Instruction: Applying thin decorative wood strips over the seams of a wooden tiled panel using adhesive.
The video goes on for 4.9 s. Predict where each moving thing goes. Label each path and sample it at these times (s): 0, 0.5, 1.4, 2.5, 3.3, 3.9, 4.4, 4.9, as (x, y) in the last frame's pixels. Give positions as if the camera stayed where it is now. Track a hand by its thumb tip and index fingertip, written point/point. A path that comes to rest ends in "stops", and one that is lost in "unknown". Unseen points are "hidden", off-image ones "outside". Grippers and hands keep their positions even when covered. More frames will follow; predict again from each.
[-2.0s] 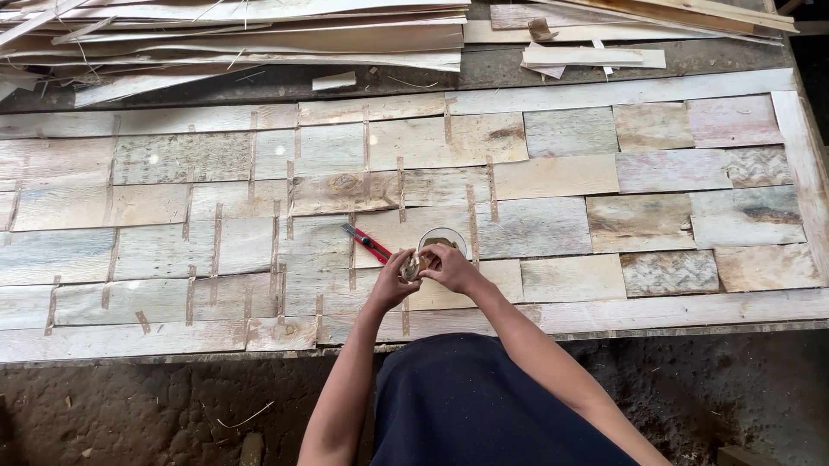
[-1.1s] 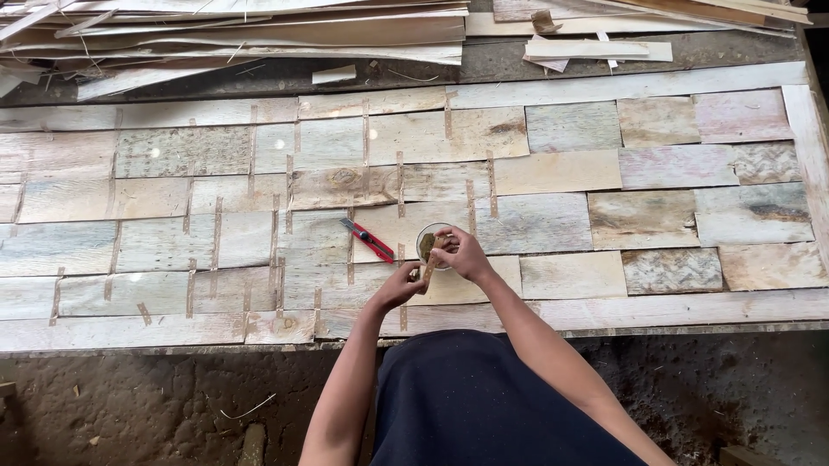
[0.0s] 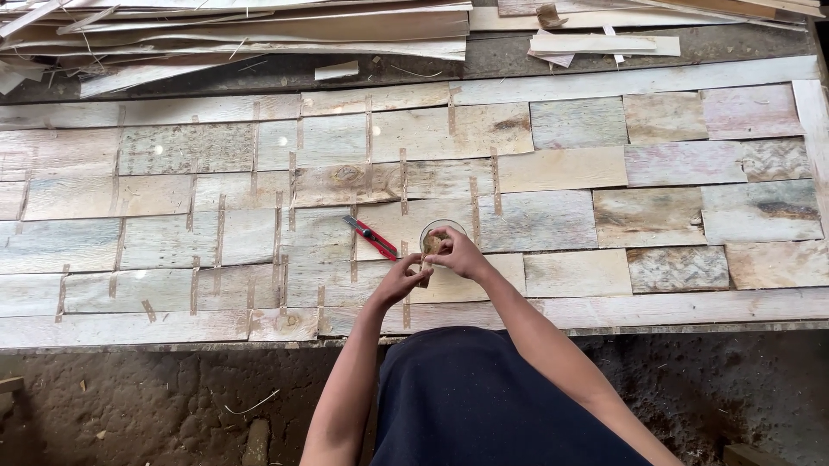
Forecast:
roll of brown paper tape: (425, 264) (423, 261) (422, 254) (425, 245) (418, 242) (393, 258) (376, 276) (376, 275)
thin brown tape strip: (431, 246) (434, 241) (428, 241) (421, 248) (414, 246) (419, 227) (420, 235) (401, 231)
left hand: (432, 273)/(432, 257) (429, 264)/(423, 257) (424, 262)/(427, 251) (421, 262)/(421, 257) (417, 256)/(417, 253) (387, 247)/(402, 246) (384, 254)/(386, 257) (396, 217)/(398, 212)
right hand: (425, 262)/(429, 235) (431, 246)/(436, 221) (419, 261)/(422, 229) (417, 256)/(420, 227) (415, 254)/(422, 228) (427, 227)/(441, 208) (417, 241)/(419, 220) (413, 257)/(407, 226)

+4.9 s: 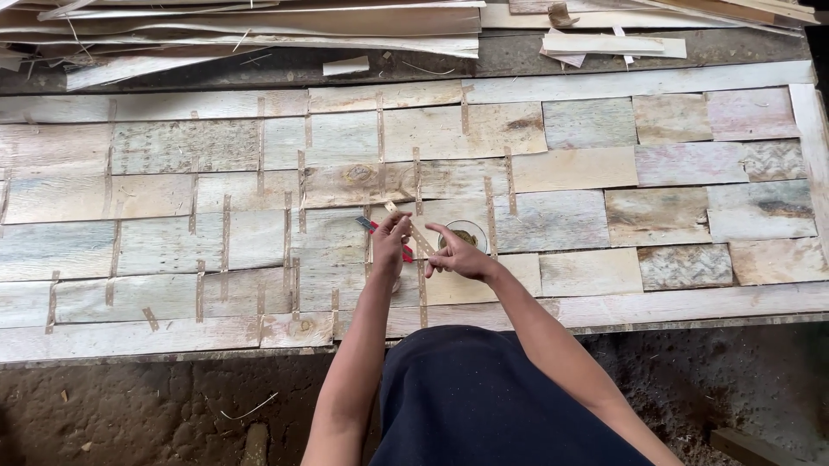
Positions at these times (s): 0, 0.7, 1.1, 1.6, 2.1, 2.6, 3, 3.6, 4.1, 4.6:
thin brown tape strip: (414, 233) (419, 235) (433, 234) (439, 226) (438, 225) (436, 220) (450, 232) (487, 247) (557, 218) (586, 197)
left hand: (407, 218)/(410, 213) (378, 215)/(377, 208) (396, 219)/(383, 202) (465, 278)/(464, 241) (465, 278)/(467, 239) (462, 277)/(464, 235) (454, 273)/(459, 232) (457, 274)/(463, 232) (527, 209)/(537, 201) (586, 202)/(582, 178)
right hand: (429, 260)/(421, 228) (463, 249)/(463, 249) (468, 250)/(470, 248) (470, 248)/(468, 251) (469, 253)/(466, 261) (468, 255)/(466, 262) (478, 260)/(476, 261) (518, 247)/(517, 248) (563, 198)/(562, 215) (590, 181)/(603, 197)

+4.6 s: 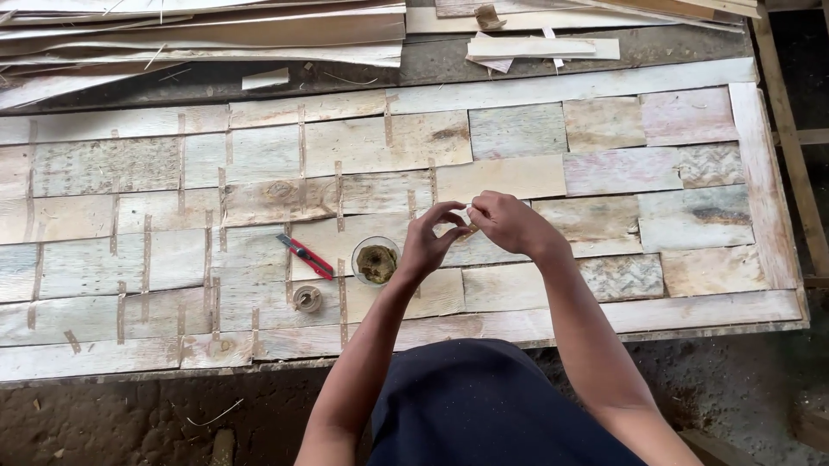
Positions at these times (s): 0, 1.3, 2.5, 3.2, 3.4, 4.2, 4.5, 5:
thin brown tape strip: (468, 225) (481, 150) (471, 142) stops
left hand: (470, 231)/(465, 206) (481, 184)/(478, 153) (473, 177)/(460, 172) (472, 173)/(456, 171) (472, 175)/(458, 173) (474, 180)/(461, 177) (466, 178)/(460, 176) (465, 178)/(462, 175)
right hand: (468, 210)/(485, 226) (496, 139)/(495, 137) (468, 98)/(468, 100) (465, 100)/(465, 99) (466, 103)/(466, 101) (466, 94)/(475, 94) (474, 133)/(477, 140) (478, 177)/(478, 181)

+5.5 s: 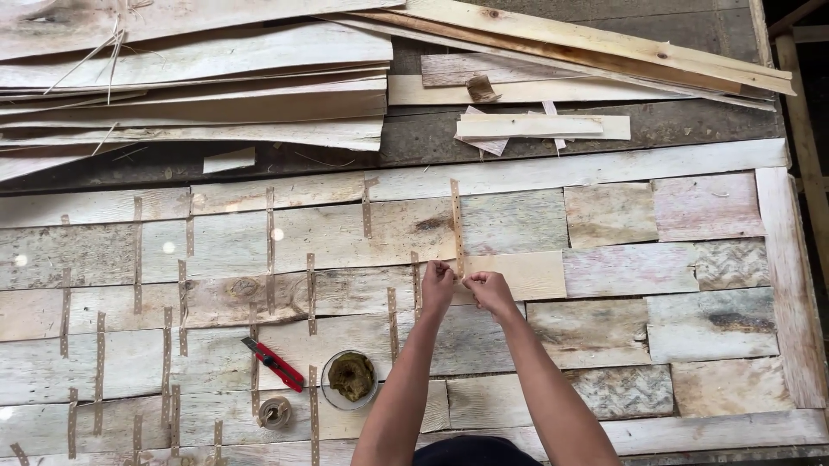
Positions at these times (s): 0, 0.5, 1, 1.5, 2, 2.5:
left hand: (450, 272)/(448, 268) (443, 275)/(444, 272) (430, 229)/(450, 200) (434, 221)/(452, 202) (439, 230)/(456, 214) (435, 247)/(455, 235)

